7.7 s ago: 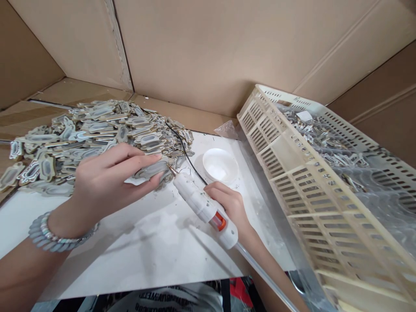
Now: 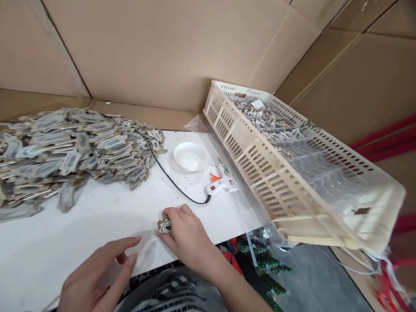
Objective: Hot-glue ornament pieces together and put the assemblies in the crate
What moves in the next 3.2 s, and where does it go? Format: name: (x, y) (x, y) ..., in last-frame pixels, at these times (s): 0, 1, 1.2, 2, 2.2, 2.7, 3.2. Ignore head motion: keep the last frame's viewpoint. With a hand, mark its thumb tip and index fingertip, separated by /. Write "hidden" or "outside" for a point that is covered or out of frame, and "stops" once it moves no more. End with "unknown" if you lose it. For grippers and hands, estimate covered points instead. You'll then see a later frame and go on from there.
grey ornament frame piece: hidden hidden hidden hidden hidden (155, 249) (155, 235)
grey ornament frame piece: hidden hidden hidden (189, 211) (189, 211) (183, 209) (180, 212)
left hand: (133, 259)/(133, 242) (168, 231)/(173, 218) (166, 232)/(170, 225) (171, 214)/(172, 214) (168, 216)/(168, 218) (148, 251)/(150, 254) (157, 258)/(161, 244)
right hand: (157, 234)/(161, 219) (189, 212)/(184, 207) (194, 210)/(189, 207) (201, 228)/(199, 217) (198, 227)/(194, 214) (192, 221)/(186, 213) (183, 225)/(179, 216)

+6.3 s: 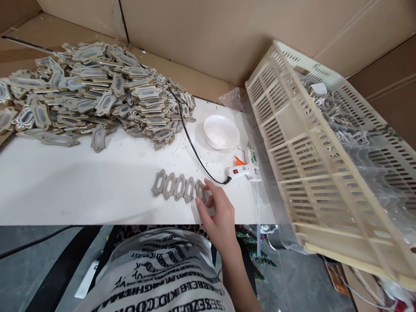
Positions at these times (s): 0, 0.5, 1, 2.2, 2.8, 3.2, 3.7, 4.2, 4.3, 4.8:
grey ornament frame piece: (200, 192) (199, 191) (195, 189) (193, 182) stops
right hand: (201, 197)/(203, 181) (200, 198)/(202, 182) (200, 196)/(201, 181) (128, 202)/(135, 185) (125, 226)/(127, 228) (162, 206)/(155, 200) (192, 194)/(180, 194) (173, 191)/(166, 195) (169, 190)/(163, 195) (166, 188)/(163, 195)

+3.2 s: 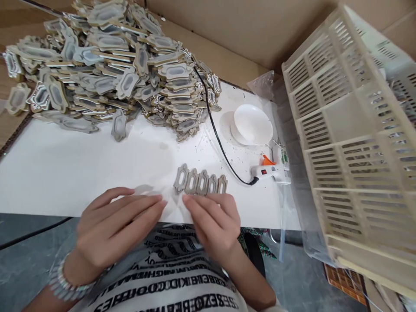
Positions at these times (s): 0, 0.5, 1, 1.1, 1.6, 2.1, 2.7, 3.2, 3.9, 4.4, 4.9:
left hand: (153, 208)/(160, 210) (175, 184)/(183, 186) (173, 186)/(181, 183) (173, 192)/(183, 189) (180, 202)/(188, 199) (182, 202)/(187, 200) (173, 195)/(183, 186) (171, 191)/(179, 183) (161, 187)/(169, 180) (168, 182)/(169, 172) (127, 178)/(126, 170)
right hand: (192, 208)/(183, 200) (221, 195)/(209, 194) (204, 192)/(193, 194) (199, 191)/(190, 194) (194, 187)/(188, 193) (194, 185)/(189, 190) (195, 185)/(187, 185) (196, 189)/(189, 187) (194, 190)/(185, 183) (184, 187)/(178, 182) (165, 193)/(162, 181)

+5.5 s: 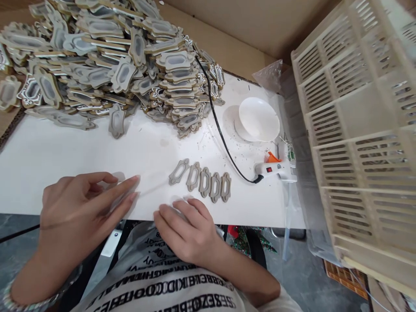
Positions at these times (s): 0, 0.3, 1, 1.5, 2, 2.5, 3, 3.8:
translucent film inserts: (122, 196) (138, 212) (123, 213) (139, 211) (146, 205) (163, 211) (179, 252) hidden
left hand: (125, 189)/(133, 179) (130, 210)/(147, 204) (122, 216)/(138, 206) (124, 226)/(141, 218) (139, 219)/(153, 205) (147, 231)/(162, 229) (161, 238)/(176, 242) (146, 210)/(156, 195)
right hand: (159, 220)/(155, 218) (158, 225)/(157, 223) (224, 202)/(218, 201) (219, 184)/(211, 187) (212, 182)/(206, 184) (200, 216)/(193, 211) (196, 247)/(180, 250) (233, 194)/(227, 196)

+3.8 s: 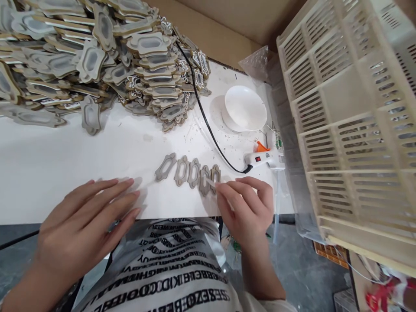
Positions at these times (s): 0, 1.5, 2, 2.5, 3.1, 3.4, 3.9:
grey ornament frame piece: (216, 178) (216, 178) (216, 178) (216, 178) (218, 175) (220, 166) (220, 166)
left hand: (131, 210)/(140, 194) (151, 217)/(162, 222) (201, 201)/(203, 197) (205, 202)/(208, 193) (199, 200)/(202, 194) (196, 199)/(201, 198) (195, 198)/(201, 199)
right hand: (221, 186)/(215, 188) (180, 238)/(173, 235) (229, 190)/(223, 191) (226, 179)/(220, 178) (224, 181)/(219, 177) (211, 179)/(209, 171) (212, 179)/(207, 172)

